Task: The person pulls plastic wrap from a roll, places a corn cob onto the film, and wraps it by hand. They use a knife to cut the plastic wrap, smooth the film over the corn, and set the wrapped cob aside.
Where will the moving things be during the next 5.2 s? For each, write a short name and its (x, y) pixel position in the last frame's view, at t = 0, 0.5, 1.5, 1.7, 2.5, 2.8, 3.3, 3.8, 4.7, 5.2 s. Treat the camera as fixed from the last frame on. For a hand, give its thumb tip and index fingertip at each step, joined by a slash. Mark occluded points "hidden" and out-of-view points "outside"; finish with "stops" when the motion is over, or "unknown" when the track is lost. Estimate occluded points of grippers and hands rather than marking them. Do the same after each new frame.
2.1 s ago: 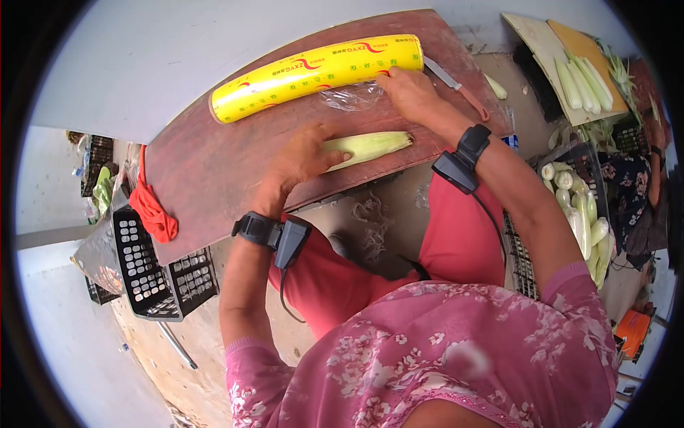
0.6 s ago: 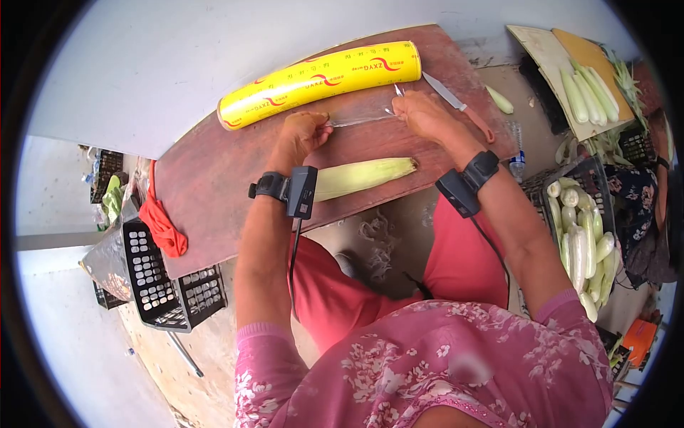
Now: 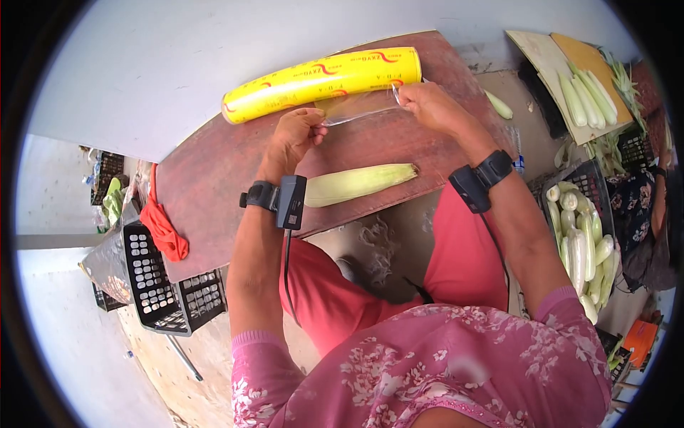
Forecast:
pale green corn cob: (358, 182) (358, 182) (358, 182) (358, 182) (358, 182) (356, 182) (389, 157) (363, 125) stops
left hand: (321, 113)/(323, 113) (327, 107)/(328, 110) (320, 138)/(320, 138) (324, 137)/(324, 137) (325, 146)/(324, 147) (323, 145)/(322, 148) (322, 147)/(323, 149) (321, 152)/(322, 150) (311, 136)/(323, 136) (298, 122)/(303, 119)
right hand: (408, 104)/(409, 102) (416, 108)/(416, 105) (415, 153)/(417, 150) (416, 156)/(416, 152) (433, 173)/(429, 167) (373, 200)/(366, 180) (412, 174)/(391, 145) (378, 141)/(364, 116) (367, 161)/(363, 116) (370, 140)/(361, 112)

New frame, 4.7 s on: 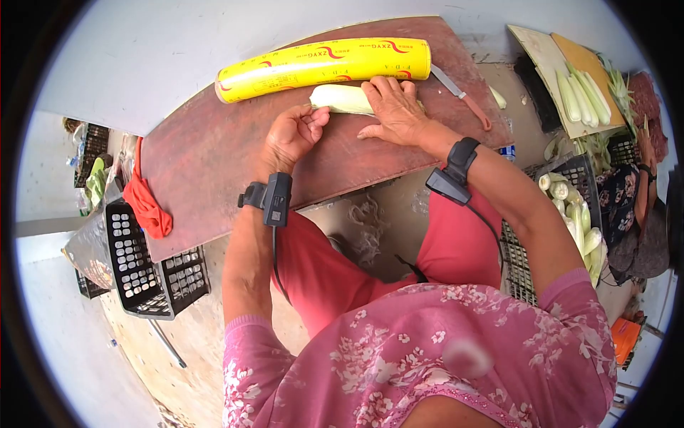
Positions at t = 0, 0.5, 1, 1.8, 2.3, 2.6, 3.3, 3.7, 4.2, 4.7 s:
left hand: (309, 105)/(321, 106) (297, 90)/(302, 87) (369, 116)/(357, 85) (362, 96)/(353, 82) (363, 95)/(355, 81) (362, 96)/(354, 81) (363, 109)/(353, 83) (361, 98)/(352, 85) stops
right hand: (365, 133)/(364, 88) (369, 113)/(362, 85) (373, 109)/(361, 86) (393, 89)/(384, 80) (399, 123)/(413, 109) (411, 97)/(413, 96) (408, 94)/(415, 97) (412, 98)/(415, 100) (387, 114)/(385, 99) (386, 120)/(405, 109)

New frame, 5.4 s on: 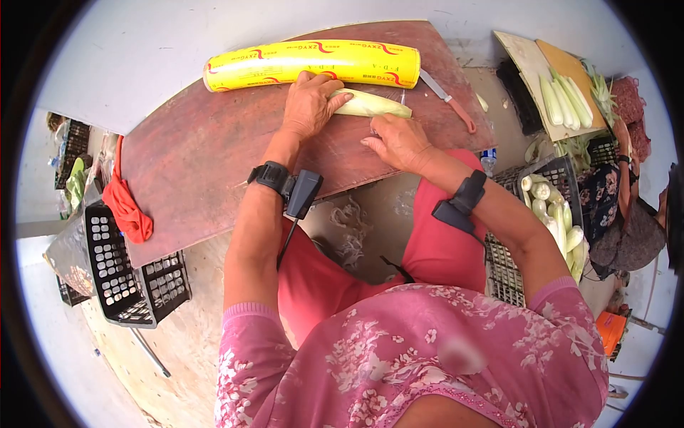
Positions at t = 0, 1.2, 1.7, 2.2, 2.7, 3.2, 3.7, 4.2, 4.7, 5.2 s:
pale green corn cob: (359, 103) (361, 103) (361, 102) (360, 101) (358, 101) (350, 100) (349, 100) (357, 103) (356, 101) (363, 116)
left hand: (348, 96)/(340, 85) (360, 107)/(341, 86) (359, 105)/(342, 87) (356, 101)/(341, 86) (330, 77)/(323, 76) (280, 66)/(271, 64) (366, 123)/(350, 92) (369, 120)/(353, 94) (371, 117)/(352, 93) (378, 133)/(356, 112)
right hand: (374, 137)/(379, 130) (403, 101)/(408, 111) (420, 84)/(425, 78) (362, 128)/(370, 85) (365, 118)/(370, 95) (367, 116)/(371, 94) (369, 115)/(369, 95) (360, 76)/(355, 48) (364, 78)/(345, 35) (369, 82)/(347, 41)

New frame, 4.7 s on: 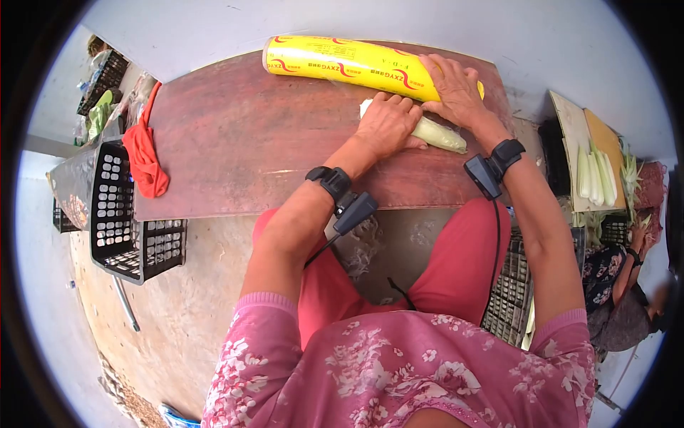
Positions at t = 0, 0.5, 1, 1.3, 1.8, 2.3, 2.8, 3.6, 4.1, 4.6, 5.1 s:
yellow plastic wrap roll: (376, 65) (373, 77) (371, 83) (374, 86) (374, 91) (370, 80) (370, 74) stops
pale green corn cob: (415, 125) (416, 142) (413, 157) stops
knife with reddish handle: hidden hidden hidden hidden hidden hidden (496, 149) (409, 117) (380, 117) (376, 117) (382, 121)
left hand: (424, 145)/(413, 117) (427, 163)/(412, 136) (424, 177)/(409, 151) (427, 175)/(413, 150) (425, 175)/(411, 150) (423, 173)/(415, 145) (424, 174)/(414, 146) (423, 176)/(412, 150) (422, 175)/(412, 150) (422, 173)/(418, 141) (421, 175)/(417, 142)
right hand: (425, 104)/(421, 57) (430, 110)/(422, 63) (432, 116)/(424, 66) (438, 125)/(427, 75) (447, 131)/(435, 83) (450, 115)/(444, 83) (499, 157)/(508, 162) (441, 114)/(433, 106) (391, 108)/(394, 102) (389, 106)/(391, 100) (394, 111)/(398, 104)

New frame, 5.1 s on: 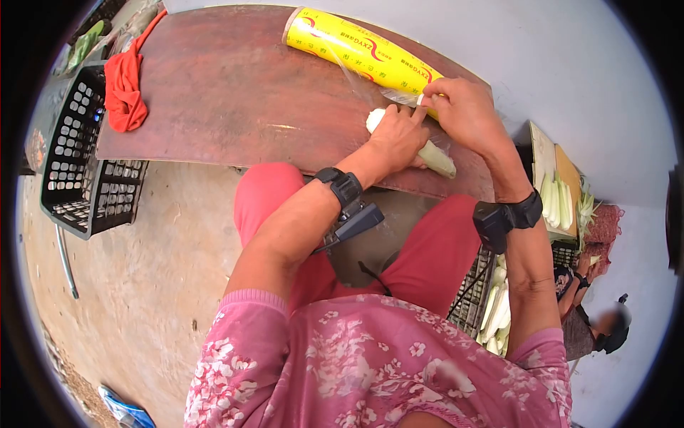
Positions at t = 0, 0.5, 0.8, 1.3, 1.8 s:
knife with reddish handle: (423, 101) (419, 97) (415, 98) (408, 100) (410, 94)
right hand: (428, 97)/(428, 92) (424, 95)/(426, 90) (421, 100)/(419, 93) (424, 117)/(416, 101) (413, 95)/(419, 93)

